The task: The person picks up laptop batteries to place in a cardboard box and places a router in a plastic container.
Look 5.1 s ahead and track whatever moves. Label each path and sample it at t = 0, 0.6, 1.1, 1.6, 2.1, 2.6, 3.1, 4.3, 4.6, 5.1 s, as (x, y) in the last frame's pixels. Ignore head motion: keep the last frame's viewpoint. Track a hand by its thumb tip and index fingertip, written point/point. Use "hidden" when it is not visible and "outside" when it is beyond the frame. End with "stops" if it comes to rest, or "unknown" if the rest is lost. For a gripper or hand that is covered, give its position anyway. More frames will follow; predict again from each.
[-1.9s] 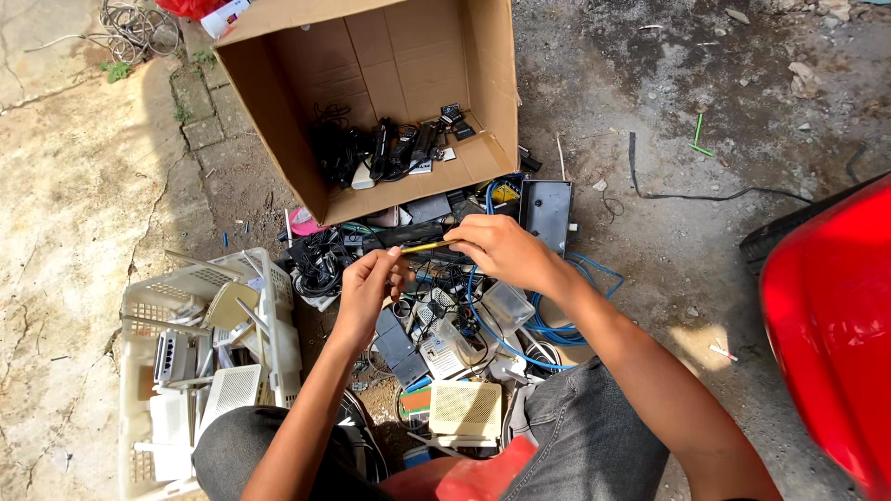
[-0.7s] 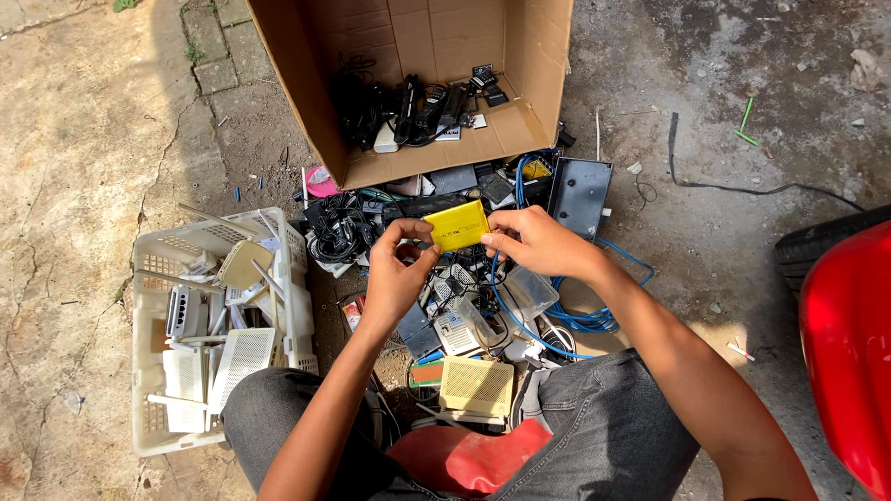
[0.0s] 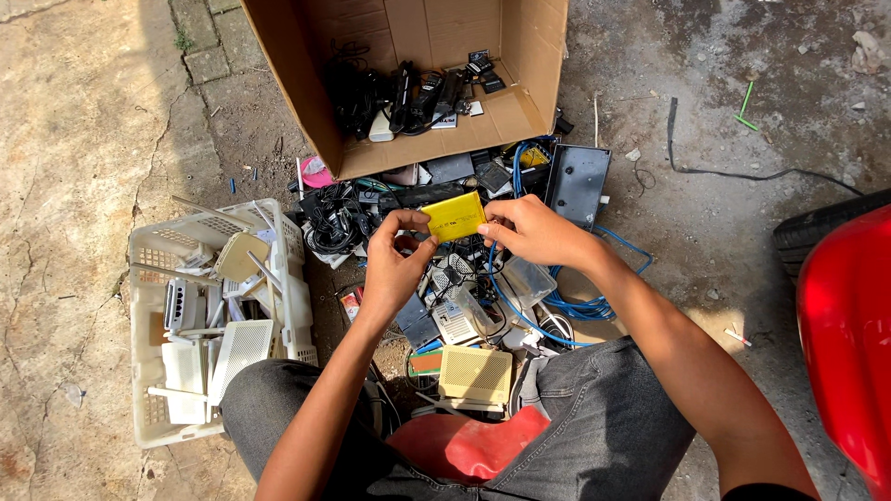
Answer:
small yellow battery: (454, 217) (454, 217) (454, 218) (447, 221) (442, 216) (454, 232) (436, 230) (481, 162) (506, 148) (494, 115)
left hand: (432, 239)/(426, 221) (433, 240)/(427, 222) (432, 241)/(427, 222) (445, 254)/(417, 197) (448, 247)/(418, 202) (430, 215)/(452, 265) (409, 214)/(433, 254) (449, 211)/(449, 196) (438, 202)/(447, 199) (413, 169)/(423, 169)
right hand: (487, 227)/(486, 238) (486, 226)/(487, 238) (487, 226)/(486, 237) (483, 223)/(479, 240) (486, 206)/(467, 200) (481, 206)/(470, 200) (476, 216)/(459, 211) (498, 164)/(498, 171) (518, 151)/(519, 156) (500, 128)/(499, 130)

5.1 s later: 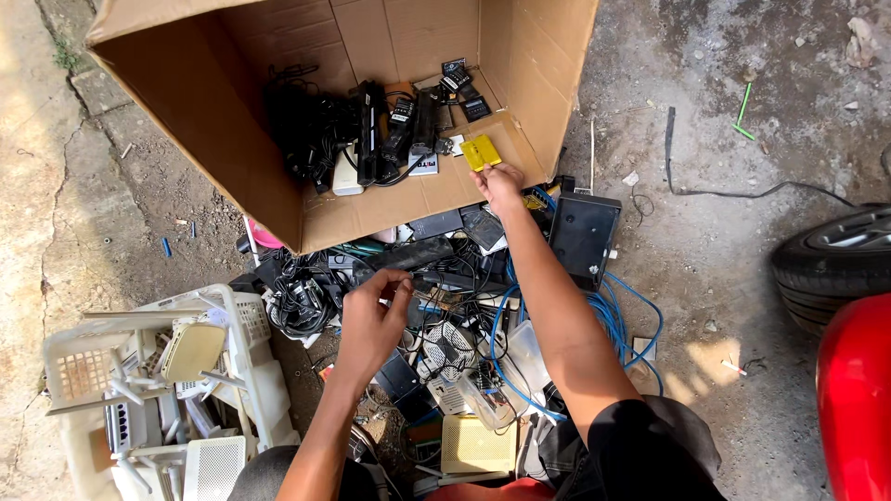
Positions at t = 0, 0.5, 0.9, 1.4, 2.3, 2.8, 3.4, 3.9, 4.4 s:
small yellow battery: (480, 153) (475, 141) (459, 117) stops
black Samsung power bank: (436, 224) (436, 224) (436, 224) (436, 224) (436, 224) (436, 224) (428, 225) (492, 254) (524, 420)
left hand: (401, 284)/(412, 279) (401, 247)/(406, 239) (412, 260)/(417, 255) (416, 321)/(423, 310) (440, 326)/(441, 318) (449, 245)/(445, 228) (447, 245)/(435, 211) (476, 266)/(476, 273) (475, 406)/(474, 414)
right hand: (487, 163)/(485, 164) (481, 157)/(491, 139) (455, 185)/(455, 179) (419, 305)/(412, 304) (515, 448)/(509, 440) (512, 442)/(500, 423) (515, 418)/(503, 418) (519, 378)/(518, 370) (548, 392)/(517, 324)

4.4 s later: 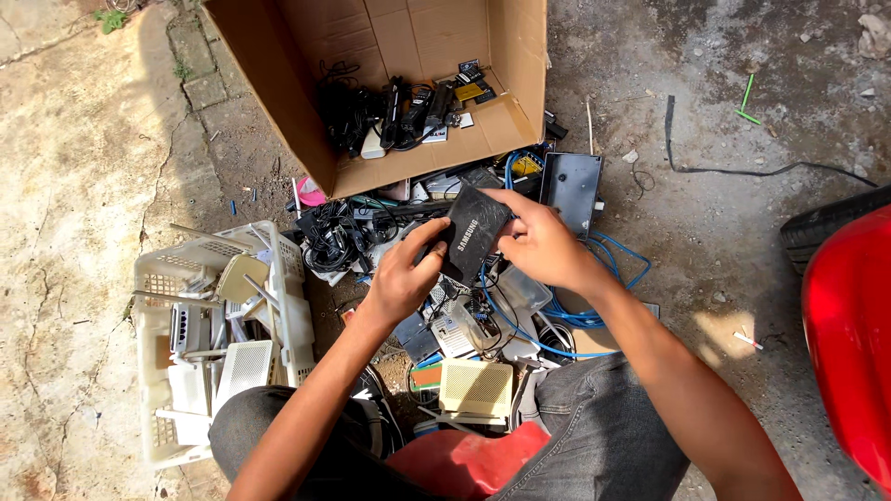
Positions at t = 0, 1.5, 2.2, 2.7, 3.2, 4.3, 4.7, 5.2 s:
black Samsung power bank: (471, 234) (438, 235) (410, 248) (411, 240) (407, 228) (425, 238) (417, 227) (430, 238)
left hand: (439, 239)/(439, 249) (417, 245)/(421, 226) (417, 258)/(425, 246) (419, 260)/(418, 243) (404, 249)/(396, 212) (423, 302)/(385, 223) (416, 288)/(378, 224) (415, 289)/(390, 240)
right hand: (501, 238)/(477, 185) (429, 239)/(467, 223) (435, 233)/(432, 225) (442, 262)/(430, 200) (432, 265)/(437, 203) (457, 293)/(450, 224) (467, 272)/(464, 214) (474, 248)/(467, 235)

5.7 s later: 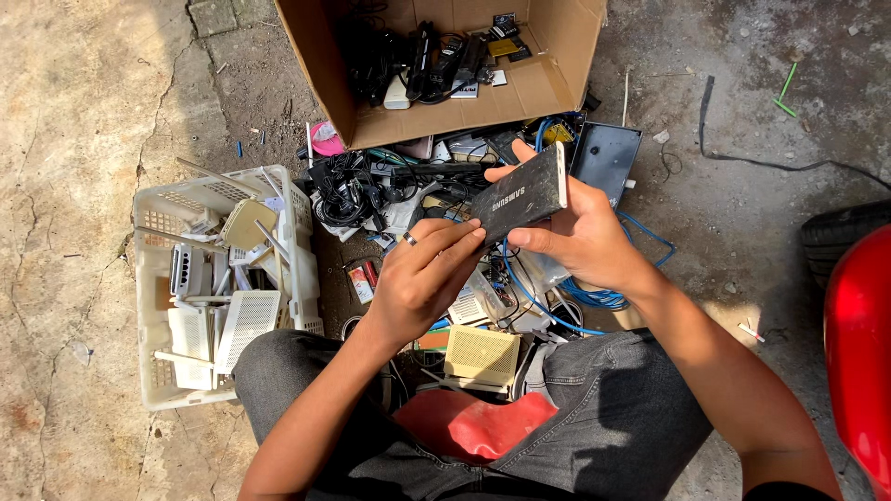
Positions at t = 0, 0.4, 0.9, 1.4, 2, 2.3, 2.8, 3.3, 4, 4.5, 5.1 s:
black Samsung power bank: (519, 196) (493, 239) (496, 223) (511, 209) (498, 238) (500, 259) (477, 231) (490, 242) (482, 232) (486, 223) (478, 236)
left hand: (476, 246)/(487, 235) (503, 280)/(468, 181) (494, 272)/(468, 185) (456, 243)/(502, 217) (502, 287)/(470, 171) (520, 313)/(478, 190) (497, 272)/(467, 186) (513, 296)/(467, 185) (505, 285)/(451, 179) (481, 252)/(441, 166) (421, 227)/(454, 204)
right hand: (509, 230)/(515, 149) (492, 289)/(476, 197) (505, 227)/(494, 217) (509, 206)/(492, 180) (511, 203)/(486, 192) (498, 216)/(461, 214) (495, 226)/(468, 216) (498, 220)/(471, 196) (489, 235)/(470, 210) (498, 227)/(486, 203) (504, 228)/(482, 235)

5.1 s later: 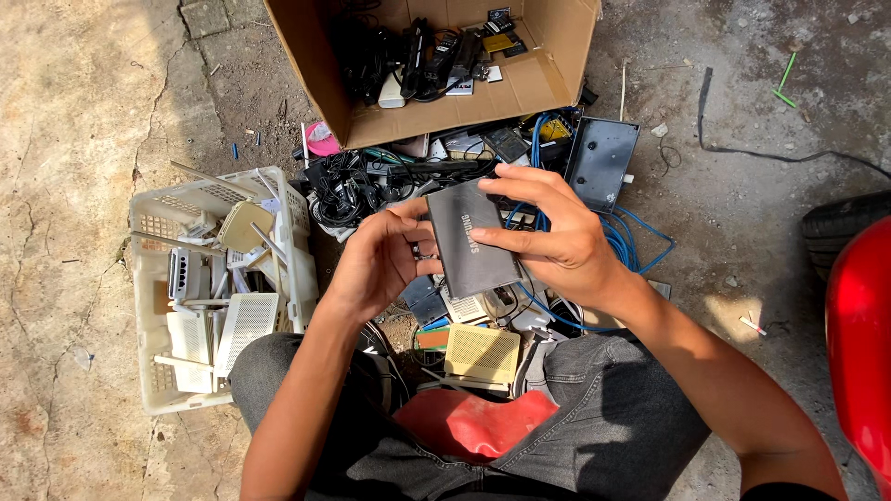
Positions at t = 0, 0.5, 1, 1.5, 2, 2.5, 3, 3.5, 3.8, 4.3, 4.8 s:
black Samsung power bank: (472, 237) (464, 221) (466, 219) (474, 213) (471, 224) (453, 179) (503, 94) (511, 57) (495, 32) stops
left hand: (415, 228)/(448, 203) (425, 233)/(455, 232) (436, 213)/(443, 203) (453, 234)/(416, 179) (456, 239)/(433, 184) (440, 195)/(411, 159) (448, 173)/(452, 163) (444, 161)/(446, 158) (438, 160)/(440, 156) (415, 201)/(421, 193) (443, 172)/(445, 164)
right hand: (498, 227)/(475, 236) (506, 198)/(475, 209) (498, 212)/(486, 206) (515, 197)/(486, 211) (505, 220)/(480, 236) (483, 200)/(478, 189) (520, 108)/(517, 106) (514, 82)/(529, 66) (508, 95)/(504, 89) (490, 176)/(480, 175) (495, 253)/(497, 252)

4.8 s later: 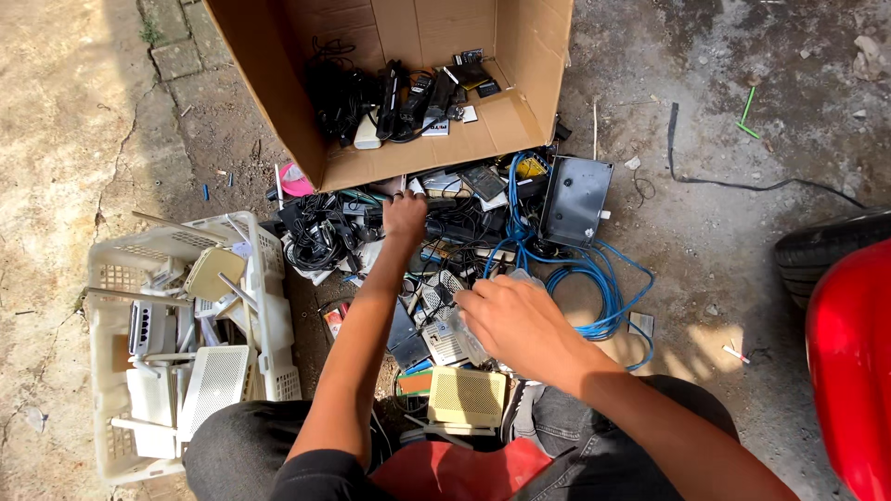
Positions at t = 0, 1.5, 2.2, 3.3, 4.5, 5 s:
long black laptop battery: (433, 205) (434, 350) (402, 373) (452, 250) (489, 245) (452, 244)
left hand: (417, 213)/(419, 204) (432, 305)/(456, 320) (374, 283)/(471, 312) (350, 256)/(383, 275) (422, 321)/(400, 338) (360, 272)/(383, 303)
right hand: (466, 312)/(468, 309) (460, 400)/(470, 289) (457, 336)/(447, 300) (508, 261)/(515, 209) (544, 215)/(564, 163) (544, 234)/(542, 183)

